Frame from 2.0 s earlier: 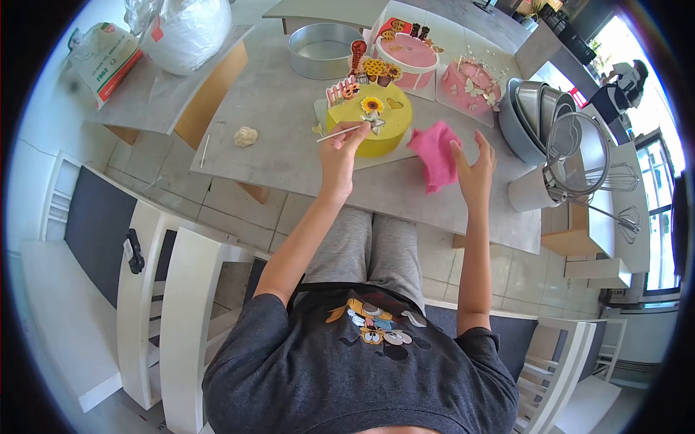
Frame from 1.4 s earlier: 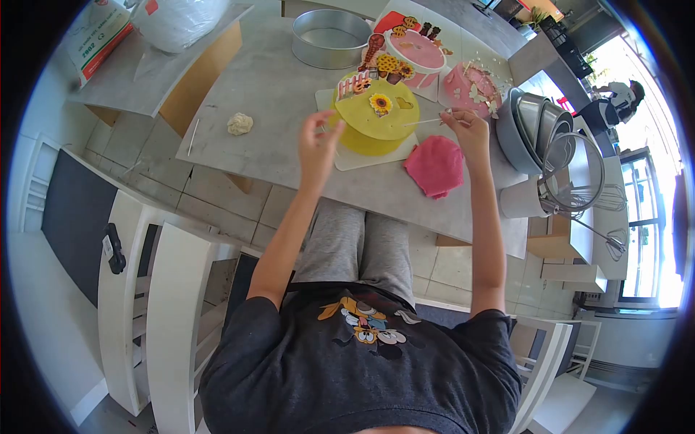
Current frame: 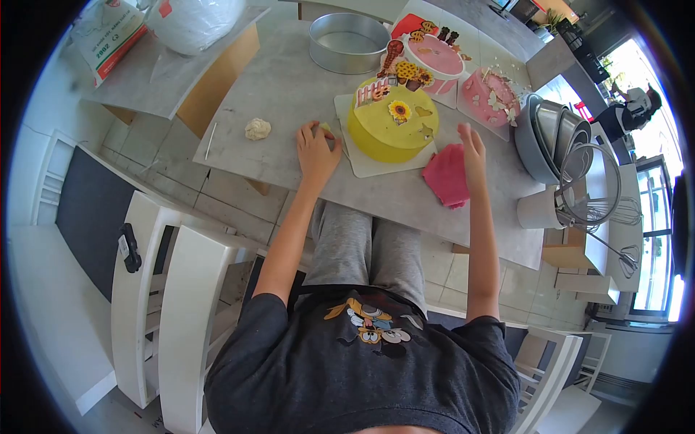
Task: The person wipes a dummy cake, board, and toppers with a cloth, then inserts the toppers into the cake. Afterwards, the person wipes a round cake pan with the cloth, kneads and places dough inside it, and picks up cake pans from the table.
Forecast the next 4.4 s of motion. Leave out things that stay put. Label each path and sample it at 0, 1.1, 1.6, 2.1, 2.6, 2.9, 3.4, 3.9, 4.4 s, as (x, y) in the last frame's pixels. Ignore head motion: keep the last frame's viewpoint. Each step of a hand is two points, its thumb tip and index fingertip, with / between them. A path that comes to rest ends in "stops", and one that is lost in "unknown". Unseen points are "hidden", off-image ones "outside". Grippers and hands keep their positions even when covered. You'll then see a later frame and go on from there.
pink cloth: (446, 176) (435, 208) (435, 251) (435, 259) (440, 205) (417, 207) (440, 211) (460, 205) (461, 205)
pale butterfly topper on stick: (327, 131) (437, 158) (426, 176) (412, 166) (424, 155) (421, 161) (370, 98) (381, 90) (381, 94)
left hand: (339, 141)/(328, 139) (431, 160)/(429, 155) (446, 182)/(445, 184) (427, 162)/(426, 161) (442, 166)/(441, 156) (429, 167)/(432, 153) (401, 109)/(389, 88) (400, 94)/(397, 87) (400, 101)/(396, 94)
right hand: (454, 132)/(455, 123) (447, 193)/(444, 182) (441, 234)/(437, 231) (441, 244)/(436, 241) (462, 194)/(451, 175) (417, 199)/(414, 178) (442, 204)/(442, 196) (482, 195)/(481, 194) (482, 195)/(482, 194)

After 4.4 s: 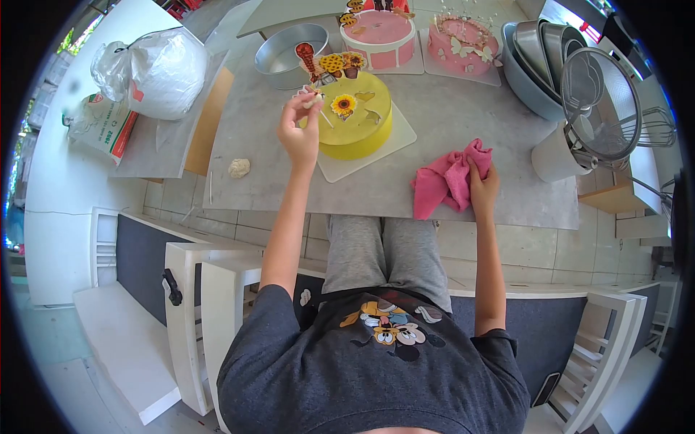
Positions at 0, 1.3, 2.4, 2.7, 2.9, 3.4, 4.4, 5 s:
pink cloth: (447, 179) (461, 172) (461, 172) (461, 172) (446, 178) (461, 184) (491, 197) (493, 118)
yellow dummy cake on board: (350, 117) (343, 116) (285, 56) (290, 48) stops
round metal cake pan: (290, 55) (287, 54) (163, 129) (183, 160) (179, 166) (227, 120) (325, 110) (318, 135)
pale butterfly topper on stick: (312, 100) (330, 126) hidden hidden hidden hidden hidden hidden
left hand: (319, 102)/(313, 97) (272, 67)/(254, 83) (145, 183)/(147, 171) (163, 215)/(158, 197) (168, 220)/(165, 204) (209, 173)/(205, 156) (286, 149)/(283, 125) (275, 179)/(272, 156)
right hand: (471, 160)/(473, 158) (384, 173)/(384, 148) (293, 100)/(294, 82) (317, 96)/(322, 65) (422, 172)/(441, 139) (276, 144)/(265, 122) (483, 203)/(498, 177) (488, 115)/(499, 101)

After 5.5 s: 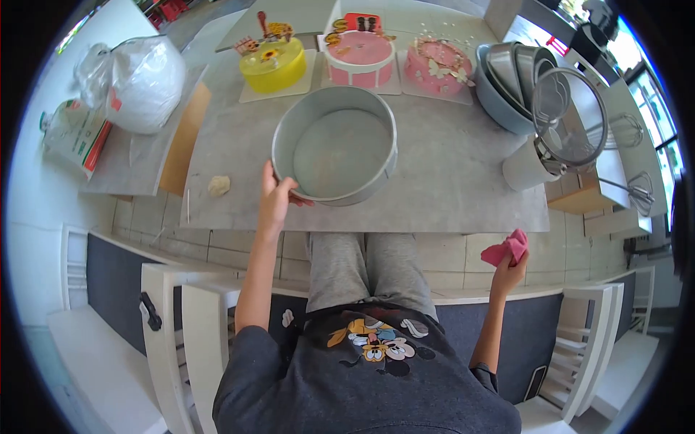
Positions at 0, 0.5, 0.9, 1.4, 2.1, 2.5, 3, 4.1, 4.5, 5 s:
pink cloth: (506, 250) (244, 133) (251, 130) stops
round metal cake pan: (335, 145) (364, 163) (362, 167) (364, 157) stops
lump of dough: (219, 186) (219, 186) (219, 186) (219, 186) (224, 183) (226, 182) (366, 188) (336, 138) (376, 145) (378, 133)
left hand: (291, 180)/(287, 159) (319, 189)/(303, 164) (323, 193)/(310, 171) outside (230, 222)/(189, 216) (233, 177)/(225, 180) (362, 186)/(325, 140) (329, 118)/(340, 122) (370, 131)/(366, 113) (325, 190)/(333, 195)
right hand: (510, 249)/(518, 240) (211, 138)/(220, 123) (291, 159)/(289, 137) (464, 256)/(460, 254) (345, 322)/(345, 310) (347, 310)/(344, 300) (372, 156)/(338, 173) (421, 139)/(404, 112) (391, 117)/(366, 124) (385, 113)/(373, 127)

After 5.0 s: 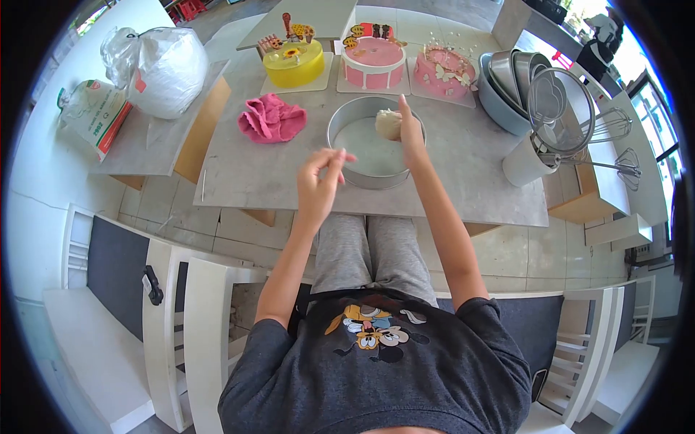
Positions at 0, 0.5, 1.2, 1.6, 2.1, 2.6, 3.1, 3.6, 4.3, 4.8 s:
lump of dough: (389, 124) (372, 152) stops
left hand: (344, 156)/(349, 163) (406, 319)/(409, 309) (435, 342)/(437, 341) (451, 362)/(451, 357) outside outside (312, 389)/(324, 379) (368, 309)/(377, 305) (460, 132)/(460, 137) (476, 101)/(476, 110)

